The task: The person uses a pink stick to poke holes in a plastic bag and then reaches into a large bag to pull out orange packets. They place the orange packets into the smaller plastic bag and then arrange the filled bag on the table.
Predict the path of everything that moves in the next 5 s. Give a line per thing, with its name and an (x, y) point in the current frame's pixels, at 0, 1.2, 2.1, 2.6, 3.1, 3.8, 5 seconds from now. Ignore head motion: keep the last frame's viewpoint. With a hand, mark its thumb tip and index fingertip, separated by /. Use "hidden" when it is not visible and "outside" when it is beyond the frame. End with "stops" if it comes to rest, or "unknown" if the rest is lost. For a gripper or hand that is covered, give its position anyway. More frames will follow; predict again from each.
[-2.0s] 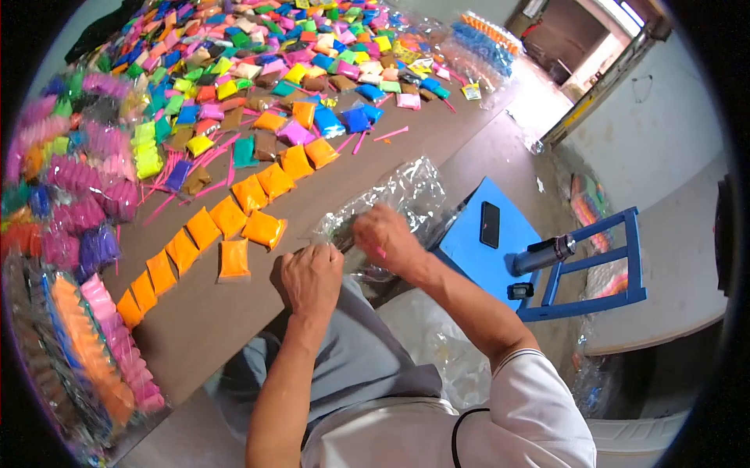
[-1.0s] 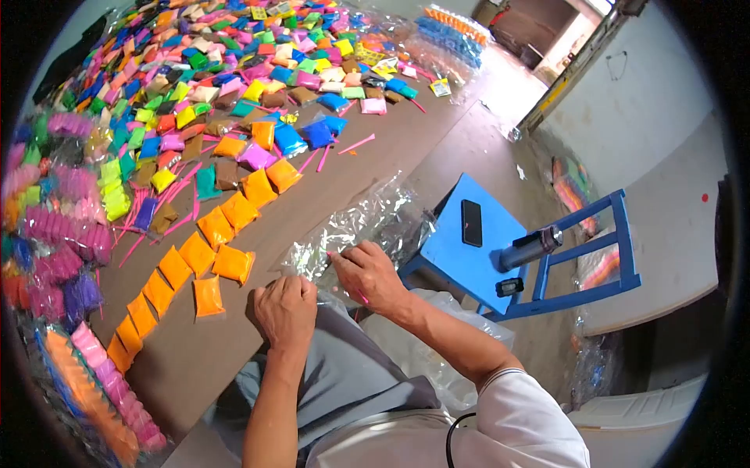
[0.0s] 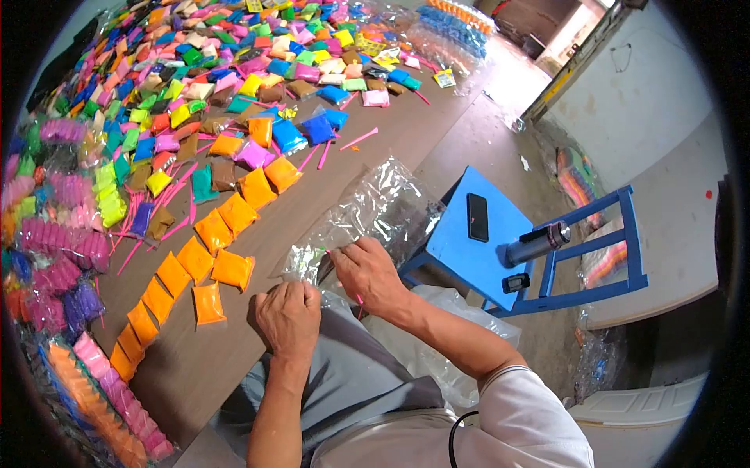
pink plastic stick: (359, 300) (399, 268) (383, 224) (420, 250) (400, 248) (359, 228) (355, 268)
small clear plastic bag: (363, 222) (373, 232) (366, 238) (406, 261) (400, 246) (377, 221) (345, 233)
left hand: (303, 282)/(299, 298) (303, 284)/(298, 299) (304, 285)/(294, 303) (348, 318)/(321, 311) (347, 315)/(337, 311) (348, 302)/(333, 302) (304, 295)/(310, 308)
right hand: (342, 272)/(334, 254) (376, 265)/(374, 273) (359, 226)/(354, 229) (397, 253)/(396, 265) (375, 249)/(374, 265) (345, 234)/(345, 239) (340, 279)/(340, 269)

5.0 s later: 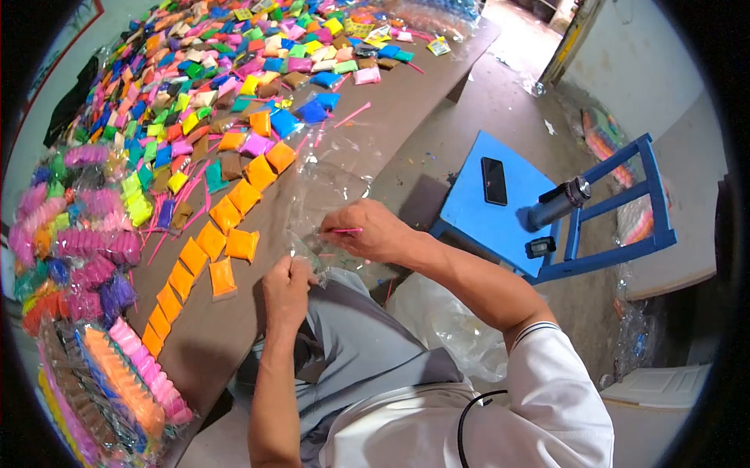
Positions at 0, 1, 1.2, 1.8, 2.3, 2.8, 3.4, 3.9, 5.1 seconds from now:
pink plastic stick: (343, 230) (314, 246) (309, 236) (313, 247) (308, 240) (305, 235) (310, 225) (317, 217) (305, 227)
small clear plastic bag: (332, 199) (315, 208) (308, 204) (313, 202) (313, 198) (311, 197) (316, 196) (321, 189) (319, 189)
left hand: (298, 259)/(307, 273) (286, 254)/(289, 274) (287, 254)/(288, 271) (290, 256)/(287, 268) (291, 254)/(289, 267) (291, 255)/(289, 269) (291, 257)/(290, 269) (300, 252)/(290, 275) (293, 255)/(291, 268)
right hand: (328, 241)/(329, 232) (299, 249)/(298, 241) (299, 241)/(296, 233) (301, 250)/(306, 243) (296, 249)/(299, 241) (295, 244)/(295, 238) (297, 235)/(300, 229) (303, 225)/(303, 219) (297, 236)/(303, 231)

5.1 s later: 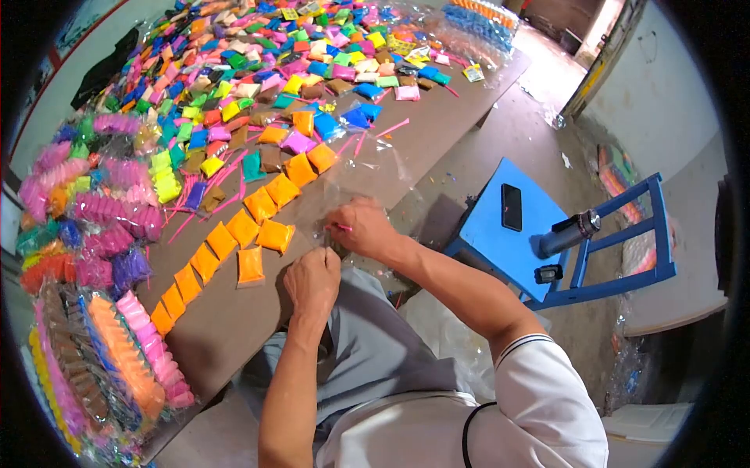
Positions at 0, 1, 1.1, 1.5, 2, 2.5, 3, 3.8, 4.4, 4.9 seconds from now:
pink plastic stick: (341, 227) (343, 223) (345, 220) (342, 222) (344, 220) (350, 214) (348, 224) (347, 221) (339, 228) (339, 223)
small clear plastic bag: (360, 193) (355, 191) (354, 192) (348, 191) (349, 192) (344, 197) (338, 198) (346, 192) stops

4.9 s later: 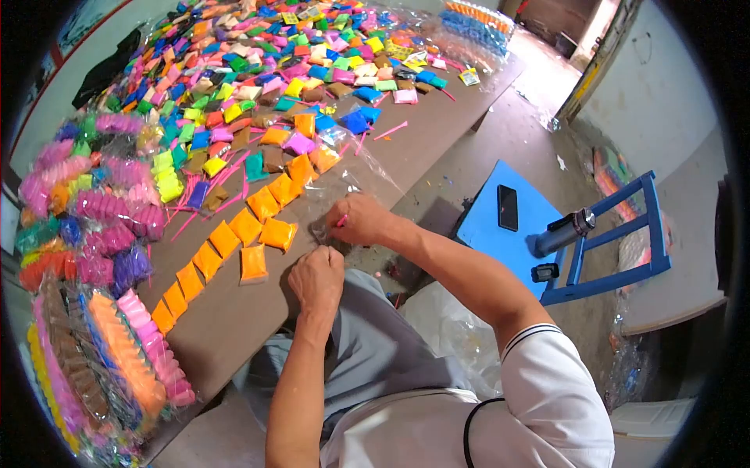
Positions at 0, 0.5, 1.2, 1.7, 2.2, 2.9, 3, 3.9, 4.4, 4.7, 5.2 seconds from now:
pink plastic stick: (341, 221) (340, 217) (341, 215) (346, 210) (379, 203) (359, 241) (359, 232) (357, 232) (353, 236) (378, 206) (334, 195)
small clear plastic bag: (349, 187) (337, 189) (341, 184) (341, 189) (349, 197) (350, 192) (352, 192) (354, 196) (353, 191) (357, 196) (358, 201)
right hand: (336, 236)/(339, 231) (334, 232)/(339, 226) (334, 221)/(339, 218) (336, 219)/(344, 218) (357, 218)/(359, 218) (349, 245)/(353, 241) (350, 235)/(352, 230) (348, 240)/(354, 234) (346, 240)/(351, 233) (355, 222)/(356, 222) (322, 218)/(324, 212)

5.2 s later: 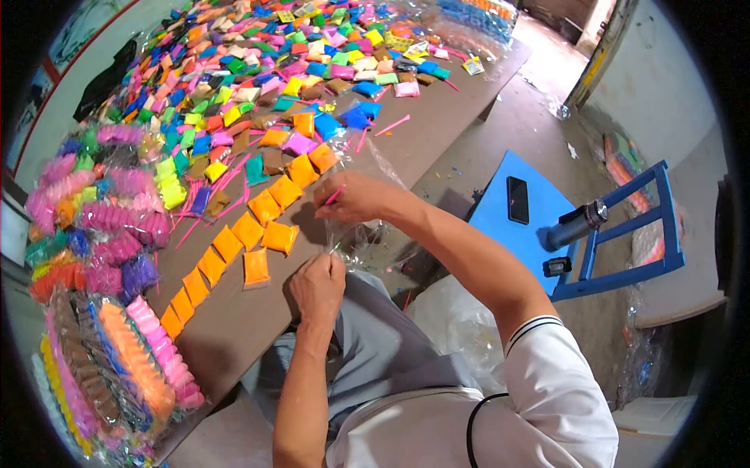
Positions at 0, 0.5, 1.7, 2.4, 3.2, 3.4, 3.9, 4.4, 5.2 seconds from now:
pink plastic stick: (333, 197) (424, 195) (457, 292) (450, 277) (389, 197) (375, 186) (400, 142) (368, 246) (372, 237)
small clear plastic bag: (357, 201) (387, 191) (399, 264) (403, 245) (355, 203) (361, 201) (354, 210) (368, 197) (362, 199)
left hand: (335, 254)/(328, 270) (341, 244)/(336, 262) (325, 277)/(338, 294) (345, 276)/(352, 294) (312, 239)/(308, 259) (321, 240)/(314, 260) (314, 243)/(309, 260) (324, 247)/(318, 260) (324, 250)/(319, 260)
right hand: (321, 221)/(323, 214) (399, 188)/(395, 192) (430, 291)/(426, 291) (422, 270)/(421, 265) (362, 195)/(362, 202) (341, 190)/(340, 193) (374, 138)/(373, 143) (347, 240)/(347, 234) (348, 230)/(348, 225)

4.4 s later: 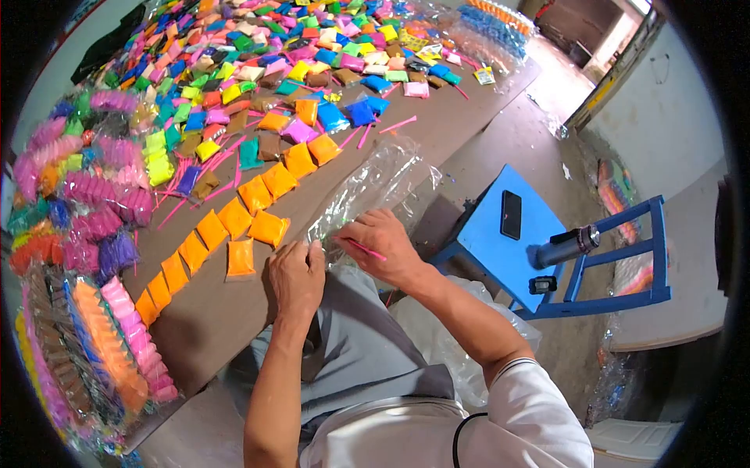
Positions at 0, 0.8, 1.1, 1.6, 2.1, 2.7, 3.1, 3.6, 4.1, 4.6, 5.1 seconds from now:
pink plastic stick: (364, 249) (368, 240) (364, 207) (352, 232) (359, 211) (353, 231) (344, 231) (344, 233) (350, 213) (352, 225) (349, 224)
small clear plastic bag: (369, 197) (362, 198) (363, 205) (360, 201) (366, 200) (362, 194) (360, 194) (359, 191) (362, 194) (352, 194) (354, 189)
right hand: (343, 241)/(344, 234) (343, 230)/(344, 224) (348, 206)/(354, 204) (334, 232)/(340, 230) (342, 220)/(339, 214) (338, 226)/(341, 222) (333, 229)/(335, 225) (331, 232)/(334, 229) (337, 215)/(340, 211) (338, 225)/(342, 224) (340, 222)/(346, 218)

